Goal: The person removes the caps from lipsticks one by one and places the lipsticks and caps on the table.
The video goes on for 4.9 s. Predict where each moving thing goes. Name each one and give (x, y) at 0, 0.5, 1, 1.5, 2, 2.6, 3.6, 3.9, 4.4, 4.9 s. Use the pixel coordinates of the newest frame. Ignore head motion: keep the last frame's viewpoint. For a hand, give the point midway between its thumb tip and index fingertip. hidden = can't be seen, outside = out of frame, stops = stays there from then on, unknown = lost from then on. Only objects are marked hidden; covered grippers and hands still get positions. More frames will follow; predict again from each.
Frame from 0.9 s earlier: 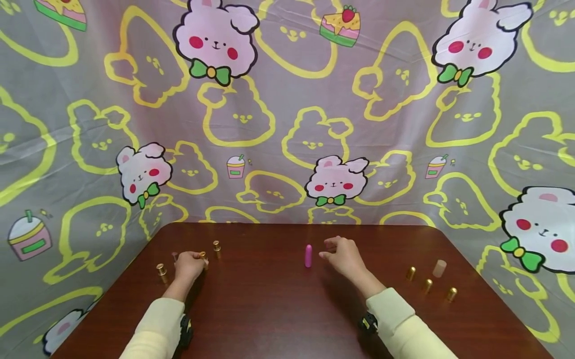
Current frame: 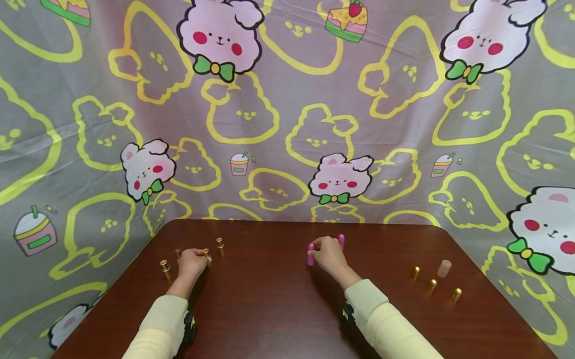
pink lipstick body with silver sleeve: (310, 261) (310, 261) (311, 256) (313, 248) (313, 237) (318, 220) (316, 209) (316, 210) (313, 211) (310, 213)
pink lipstick cap: (311, 249) (311, 249) (314, 244) (319, 237) (324, 227) (335, 215) (334, 209) (334, 209) (332, 210) (329, 212)
left hand: (206, 260) (206, 259) (207, 257) (205, 250) (200, 235) (228, 220) (285, 215) (296, 216) (309, 213) (313, 214)
right hand: (308, 253) (308, 253) (311, 249) (316, 240) (323, 228) (333, 217) (333, 209) (333, 209) (331, 210) (328, 212)

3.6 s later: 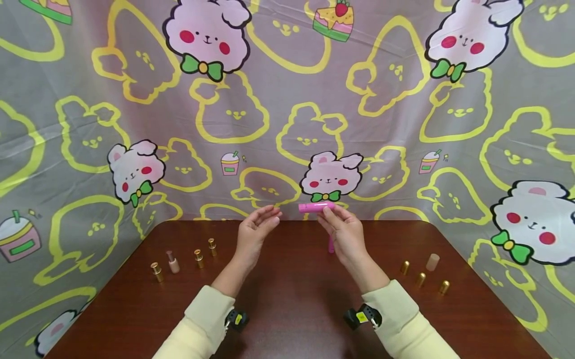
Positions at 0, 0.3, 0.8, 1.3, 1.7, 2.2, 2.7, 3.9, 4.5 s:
pink lipstick body with silver sleeve: (306, 207) (306, 208) (303, 209) (300, 211) (300, 211) (298, 213) (292, 211) (255, 228) (240, 233)
pink lipstick cap: (324, 206) (324, 207) (322, 208) (319, 209) (319, 211) (317, 212) (331, 206) (368, 233) (377, 245)
left hand: (276, 214) (287, 214) (300, 211) (303, 212) (303, 213) (301, 215) (290, 215) (254, 227) (240, 237)
right hand: (323, 206) (323, 207) (321, 208) (318, 209) (318, 210) (317, 212) (328, 207) (365, 234) (374, 249)

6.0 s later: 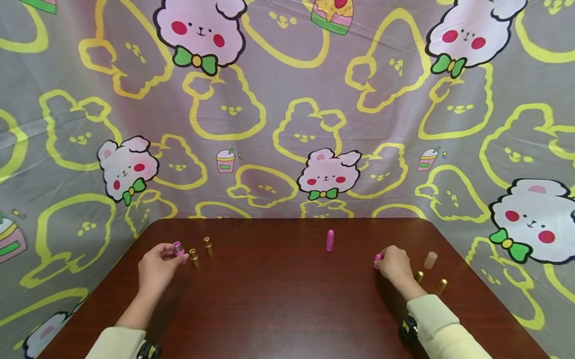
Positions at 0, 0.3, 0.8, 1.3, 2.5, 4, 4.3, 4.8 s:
pink lipstick body with silver sleeve: (179, 250) (179, 255) (182, 262) (184, 270) stops
left hand: (180, 255) (179, 260) (181, 266) (182, 272) stops
right hand: (378, 266) (380, 268) (382, 266) (383, 266) (380, 269) (331, 237) stops

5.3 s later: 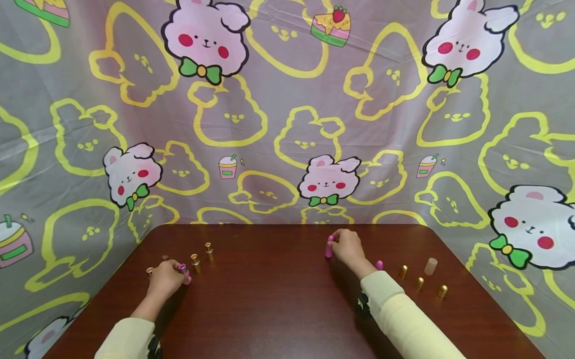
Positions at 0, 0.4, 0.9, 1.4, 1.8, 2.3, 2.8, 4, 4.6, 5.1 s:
pink lipstick body with silver sleeve: (328, 252) (328, 250) (327, 240) (329, 232) (330, 220) (329, 212) (324, 210) (311, 205) (306, 206) (306, 207)
pink lipstick cap: (330, 240) (332, 238) (334, 229) (340, 222) (344, 214) (345, 208) (342, 208) (329, 206) (325, 206) (324, 208)
left hand: (184, 279) (183, 278) (183, 274) (180, 258) (194, 239) (223, 222) (256, 211) (299, 207) (305, 207) (305, 207)
right hand: (330, 242) (331, 239) (333, 230) (341, 222) (344, 214) (346, 208) (341, 208) (330, 207) (326, 207) (324, 209)

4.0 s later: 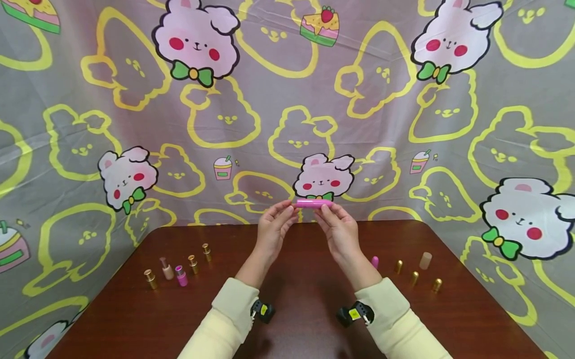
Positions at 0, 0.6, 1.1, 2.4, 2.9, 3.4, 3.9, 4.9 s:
pink lipstick body with silver sleeve: (304, 203) (299, 204) (299, 206) (274, 203) (264, 206) (260, 211) (263, 217) (276, 234)
pink lipstick cap: (322, 203) (318, 204) (317, 206) (342, 203) (350, 205) (349, 214) (351, 224) (343, 243)
left hand: (292, 205) (299, 205) (298, 205) (268, 203) (259, 208) (258, 208) (262, 218) (278, 238)
right hand: (323, 205) (318, 205) (317, 206) (342, 202) (349, 205) (349, 215) (352, 226) (342, 246)

